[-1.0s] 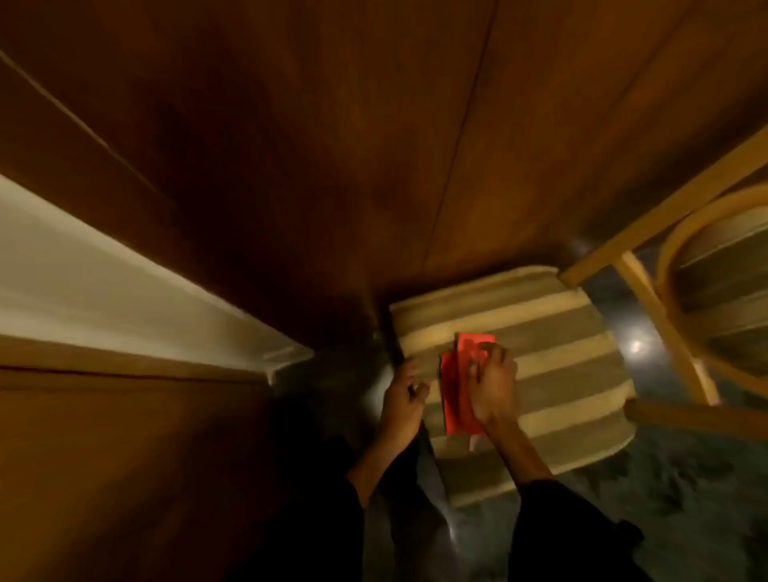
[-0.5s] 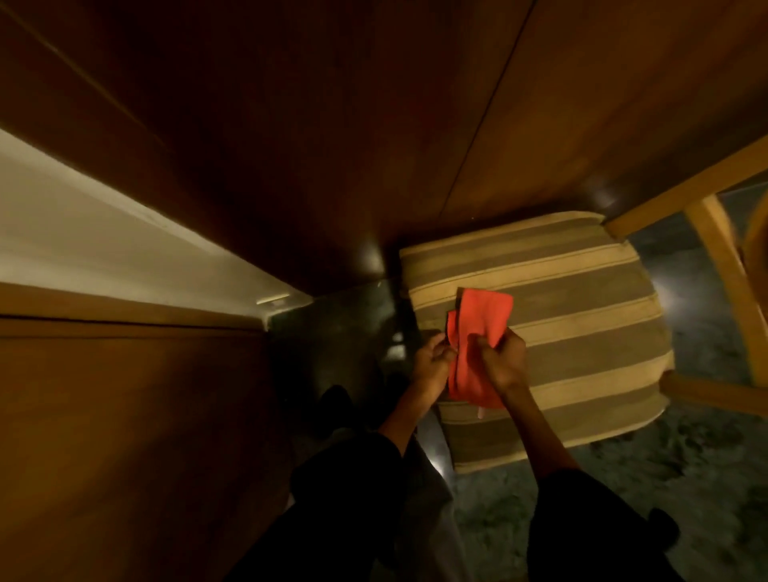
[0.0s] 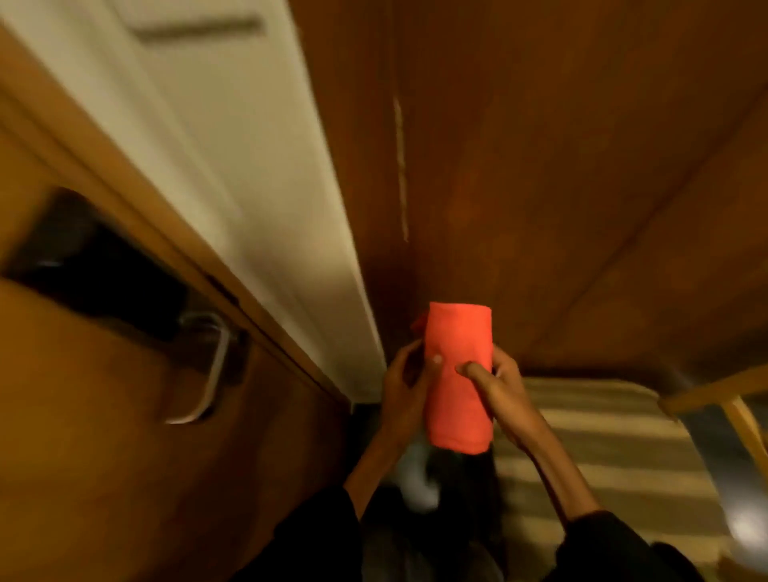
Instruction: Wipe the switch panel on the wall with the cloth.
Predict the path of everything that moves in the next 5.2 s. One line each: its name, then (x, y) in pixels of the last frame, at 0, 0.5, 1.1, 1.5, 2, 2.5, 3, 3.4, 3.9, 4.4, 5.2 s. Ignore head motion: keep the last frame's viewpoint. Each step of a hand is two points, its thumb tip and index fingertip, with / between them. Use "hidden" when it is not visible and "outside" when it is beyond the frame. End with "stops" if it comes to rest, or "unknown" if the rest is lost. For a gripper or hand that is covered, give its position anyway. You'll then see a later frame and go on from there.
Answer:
red cloth: (458, 376) outside outside outside outside outside outside outside outside outside outside
left hand: (436, 362)/(431, 346) outside outside unknown
right hand: (459, 370)/(455, 349) outside outside outside outside outside outside outside outside outside outside

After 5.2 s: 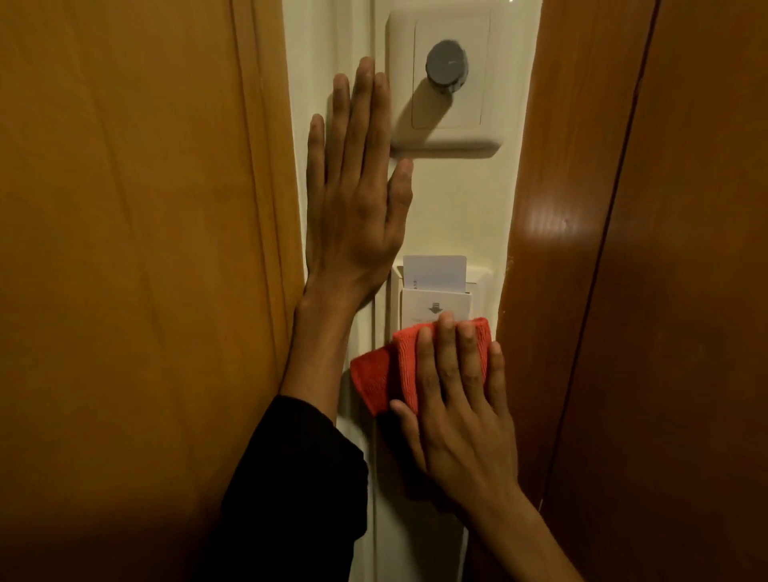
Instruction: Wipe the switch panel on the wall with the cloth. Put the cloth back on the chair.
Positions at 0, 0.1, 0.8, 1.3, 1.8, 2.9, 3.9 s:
red cloth: (432, 400) (428, 381) (439, 391) (440, 379) (441, 375) (499, 542) outside
left hand: (396, 152)/(368, 86) (396, 152)/(368, 86) (396, 154)/(370, 84) (395, 159)/(370, 86) (393, 161)/(371, 88) (485, 543)/(455, 493) outside
right hand: (390, 390)/(429, 320) (376, 356)/(428, 290) (407, 372)/(446, 304) (414, 349)/(452, 286) (412, 346)/(440, 281) (510, 527)/(516, 519) outside

